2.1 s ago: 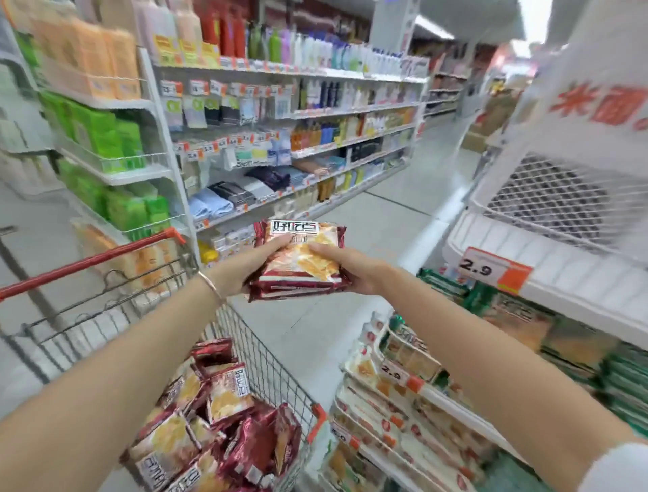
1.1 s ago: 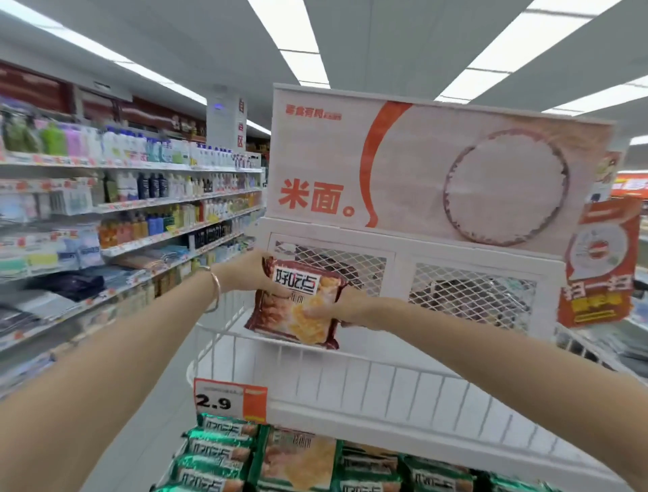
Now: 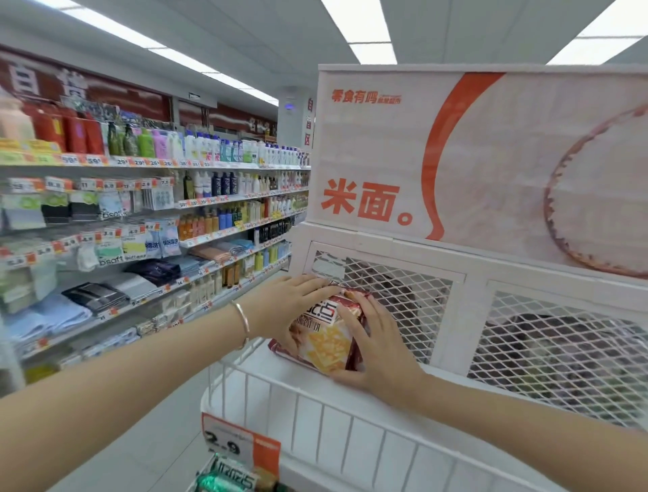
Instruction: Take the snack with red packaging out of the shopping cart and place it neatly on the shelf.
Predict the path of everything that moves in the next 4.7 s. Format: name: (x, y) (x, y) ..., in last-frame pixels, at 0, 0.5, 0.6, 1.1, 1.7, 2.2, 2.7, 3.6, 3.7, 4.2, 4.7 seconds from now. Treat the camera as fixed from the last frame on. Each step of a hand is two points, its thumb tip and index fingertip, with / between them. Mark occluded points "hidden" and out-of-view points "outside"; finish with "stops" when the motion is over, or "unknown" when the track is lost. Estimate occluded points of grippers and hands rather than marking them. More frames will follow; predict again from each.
stack of red biscuit packs: (322, 333) (150, 466) stops
left hand: (297, 353)/(341, 286) (193, 305)/(186, 304) (116, 335)/(115, 339) outside outside outside outside outside outside outside outside
right hand: (328, 372)/(339, 304) (252, 317)/(270, 293) (172, 349)/(203, 313) outside outside outside outside outside outside outside outside

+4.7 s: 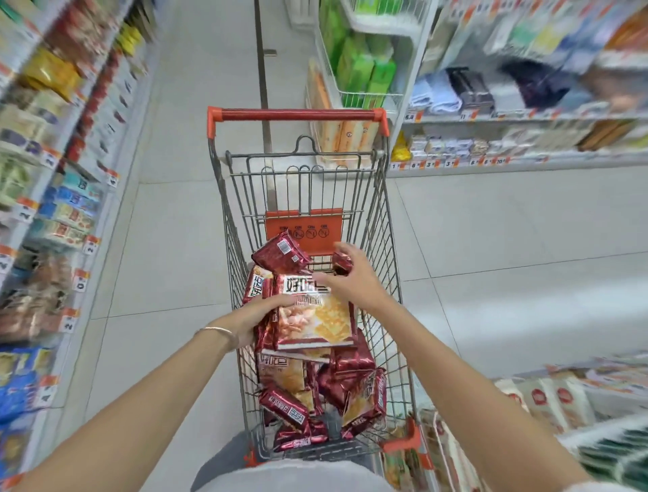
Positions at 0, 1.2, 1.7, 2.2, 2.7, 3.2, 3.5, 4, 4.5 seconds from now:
stack of red biscuit packs: hidden hidden hidden hidden hidden (316, 289) (316, 289) (316, 289) (299, 280)

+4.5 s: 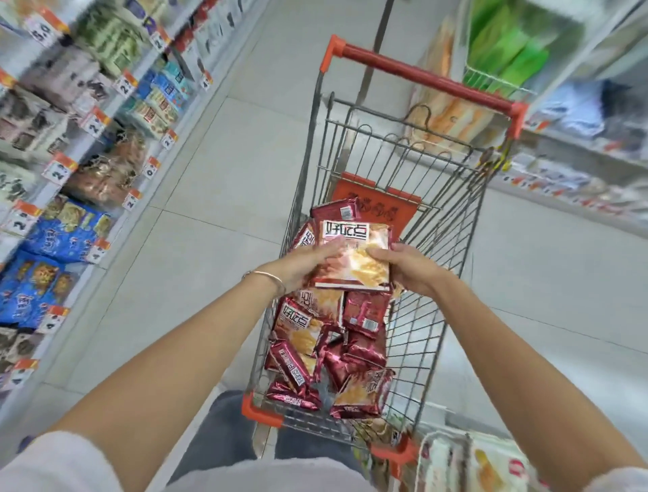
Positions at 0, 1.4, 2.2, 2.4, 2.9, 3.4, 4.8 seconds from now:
stack of red biscuit packs: (351, 254) (363, 277) (499, 391) outside hidden hidden hidden
left hand: (349, 245)/(341, 261) (373, 260)/(345, 280) (512, 490)/(470, 434) outside unknown
right hand: (367, 254)/(364, 257) (385, 302)/(382, 283) (527, 441)/(503, 430) outside unknown

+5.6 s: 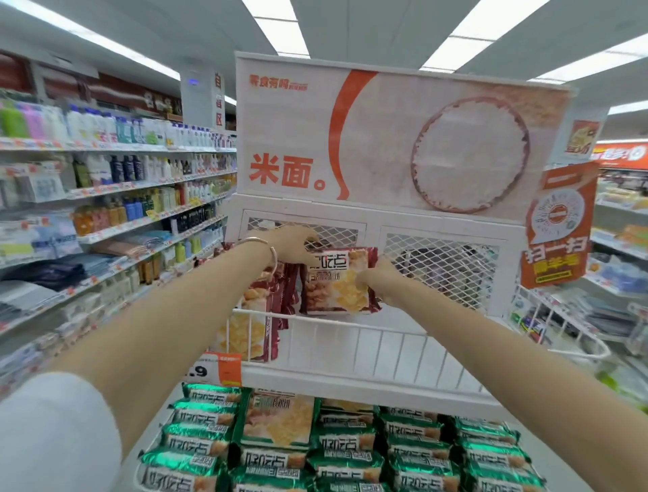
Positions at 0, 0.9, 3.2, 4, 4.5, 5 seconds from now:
left hand: (318, 264)/(316, 239) (311, 283)/(313, 246) outside outside outside outside
right hand: (358, 292)/(362, 278) (353, 309)/(330, 272) outside outside outside outside

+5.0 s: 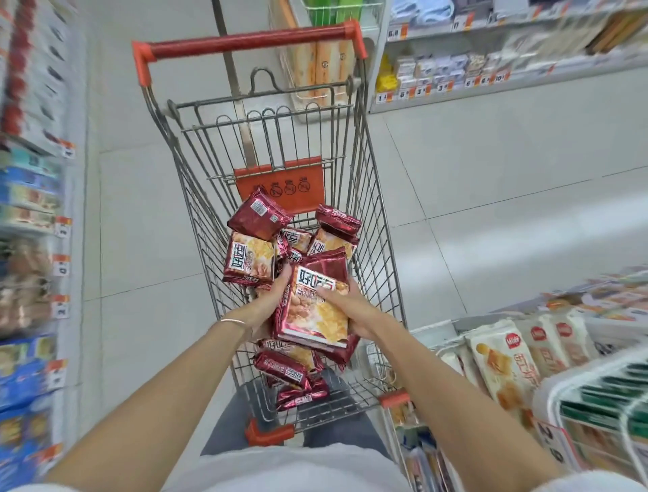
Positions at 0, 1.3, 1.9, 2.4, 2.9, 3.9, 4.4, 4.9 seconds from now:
red biscuit pack: (326, 264) (326, 264) (326, 264) (326, 264) (326, 264) (326, 264) (326, 264) (325, 278)

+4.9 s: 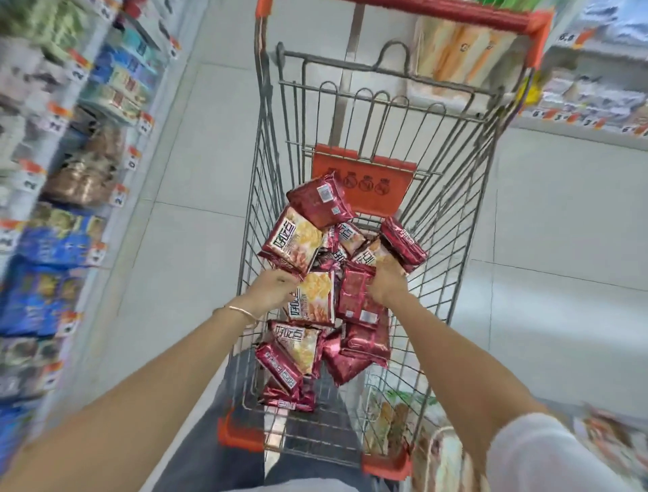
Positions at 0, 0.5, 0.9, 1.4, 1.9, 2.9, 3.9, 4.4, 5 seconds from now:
red biscuit pack: (310, 297) (310, 298) (297, 289) hidden hidden hidden hidden hidden hidden
red biscuit pack: (361, 294) (353, 298) (335, 293) (329, 274) (314, 287) hidden hidden hidden hidden
red biscuit pack: (403, 242) (403, 242) (403, 242) (403, 242) (392, 239) (317, 286) (412, 369) hidden hidden
left hand: (293, 285)/(299, 287) (300, 293)/(300, 296) (309, 254)/(319, 276) (328, 265)/(335, 280) (292, 262)/(312, 288) (306, 266)/(307, 285) (427, 369)/(387, 309) unknown
right hand: (372, 291)/(380, 266) (368, 311)/(372, 290) (373, 320)/(360, 297) (315, 313)/(320, 285) (400, 262)/(412, 239) (381, 296)/(340, 268) (437, 386)/(421, 364) unknown

